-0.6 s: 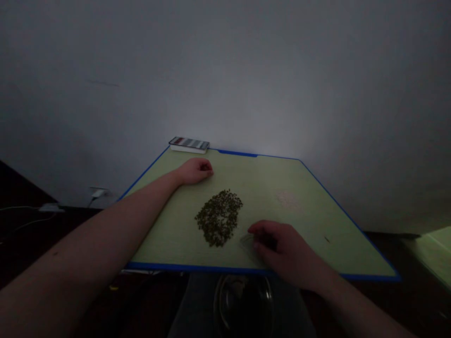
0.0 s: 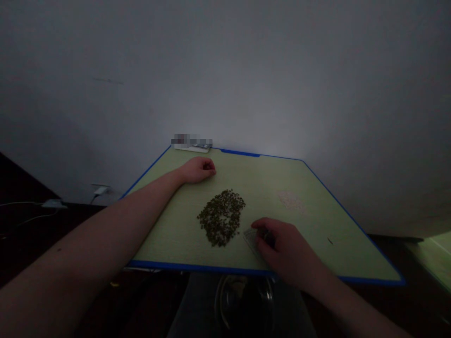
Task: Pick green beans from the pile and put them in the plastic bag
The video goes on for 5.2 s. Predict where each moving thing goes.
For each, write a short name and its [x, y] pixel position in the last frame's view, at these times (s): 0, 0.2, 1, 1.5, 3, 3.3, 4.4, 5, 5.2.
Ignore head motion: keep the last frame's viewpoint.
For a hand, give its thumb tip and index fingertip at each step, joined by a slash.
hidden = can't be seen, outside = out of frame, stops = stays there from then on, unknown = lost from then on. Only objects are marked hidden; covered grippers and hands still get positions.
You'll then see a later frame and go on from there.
small clear plastic bag: [255, 241] [261, 240] [253, 236] [292, 214] [262, 232] [257, 232] [257, 230] [254, 224] [253, 224]
single green bean: hidden hidden hidden [265, 214] [248, 232] [245, 241] stops
right hand: [260, 238]/[250, 230] [265, 237]/[256, 229] [255, 233]/[247, 226] [293, 211]/[287, 204] [266, 225]/[255, 222] [262, 226]/[251, 223] [263, 225]/[254, 218] [260, 220]/[251, 214] [257, 220]/[249, 213]

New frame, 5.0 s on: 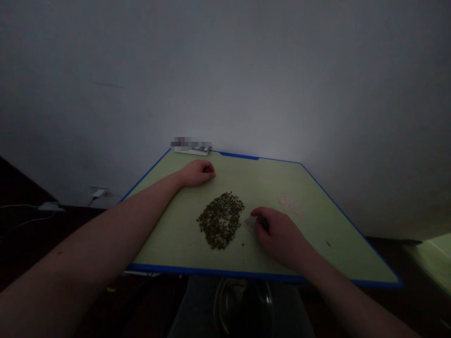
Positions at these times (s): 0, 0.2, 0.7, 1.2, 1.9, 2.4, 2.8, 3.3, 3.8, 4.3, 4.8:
small clear plastic bag: [254, 227] [252, 227] [266, 209] [262, 203] [283, 198] [284, 207] [285, 207] [275, 208] [269, 236] [310, 264] [277, 249]
right hand: [259, 223]/[250, 217] [257, 222]/[248, 216] [270, 206]/[263, 201] [265, 199]/[259, 194] [279, 187]/[273, 182] [285, 200]/[278, 195] [288, 202]/[280, 197] [275, 202]/[267, 197] [271, 231]/[259, 233] [311, 267]/[301, 267] [279, 247]/[267, 246]

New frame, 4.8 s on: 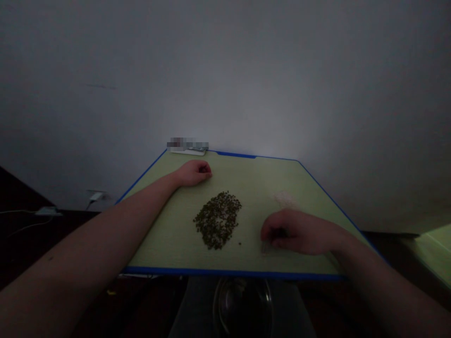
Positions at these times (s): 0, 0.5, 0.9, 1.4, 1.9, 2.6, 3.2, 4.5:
small clear plastic bag: [273, 247] [287, 256] [285, 259] [258, 233] [257, 263] [260, 262] [263, 240] [250, 231]
right hand: [276, 245]/[264, 245] [288, 250]/[275, 248] [285, 256]/[270, 250] [258, 226]/[247, 226] [261, 260]/[246, 257] [263, 256]/[247, 250] [266, 236]/[254, 229] [254, 225]/[241, 224]

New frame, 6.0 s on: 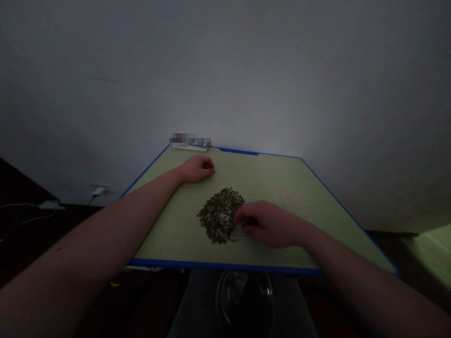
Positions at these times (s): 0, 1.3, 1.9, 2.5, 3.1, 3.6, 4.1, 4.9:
small clear plastic bag: [245, 233] [252, 255] [273, 245] [256, 228] [257, 226] [259, 220] [255, 223] [256, 218]
right hand: [249, 228]/[236, 227] [256, 251]/[244, 252] [276, 244]/[266, 240] [260, 222]/[251, 218] [260, 220]/[253, 215] [261, 212]/[255, 207] [257, 215]/[250, 209] [256, 210]/[251, 205]

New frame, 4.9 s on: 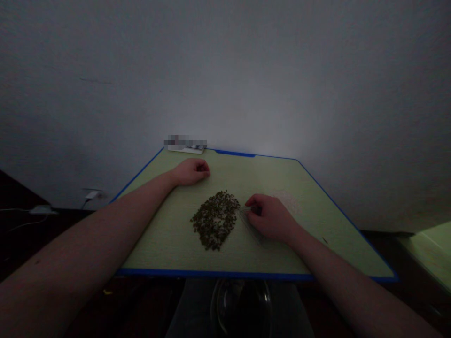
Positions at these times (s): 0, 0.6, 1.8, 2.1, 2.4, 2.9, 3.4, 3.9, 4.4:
small clear plastic bag: [252, 223] [254, 222] [269, 209] [276, 197] [252, 204] [252, 207] [250, 211] [252, 205] [250, 207]
right hand: [251, 213]/[247, 209] [253, 212]/[249, 208] [268, 199]/[266, 196] [272, 187]/[269, 184] [255, 198]/[247, 196] [255, 202]/[245, 200] [254, 207]/[244, 204] [257, 198]/[247, 196] [253, 199]/[243, 198]

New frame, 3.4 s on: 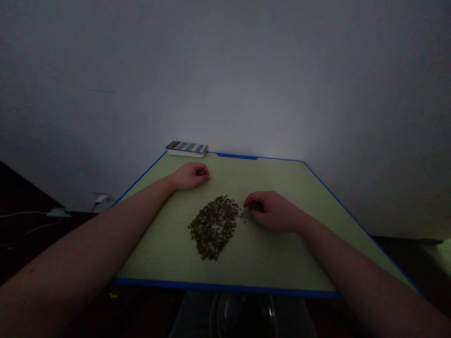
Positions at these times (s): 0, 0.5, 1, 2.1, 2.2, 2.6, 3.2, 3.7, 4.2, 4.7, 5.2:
small clear plastic bag: [251, 217] [253, 211] [251, 213] [249, 219] [249, 218] [256, 213] [251, 212] [262, 214] [257, 208] [252, 209] [249, 206]
right hand: [255, 213]/[245, 210] [258, 203]/[248, 201] [254, 205]/[244, 203] [253, 213]/[242, 212] [252, 213]/[241, 212] [261, 208]/[253, 205] [254, 208]/[245, 204] [263, 203]/[256, 200] [259, 202]/[253, 198] [255, 204]/[247, 201] [250, 199]/[244, 195]

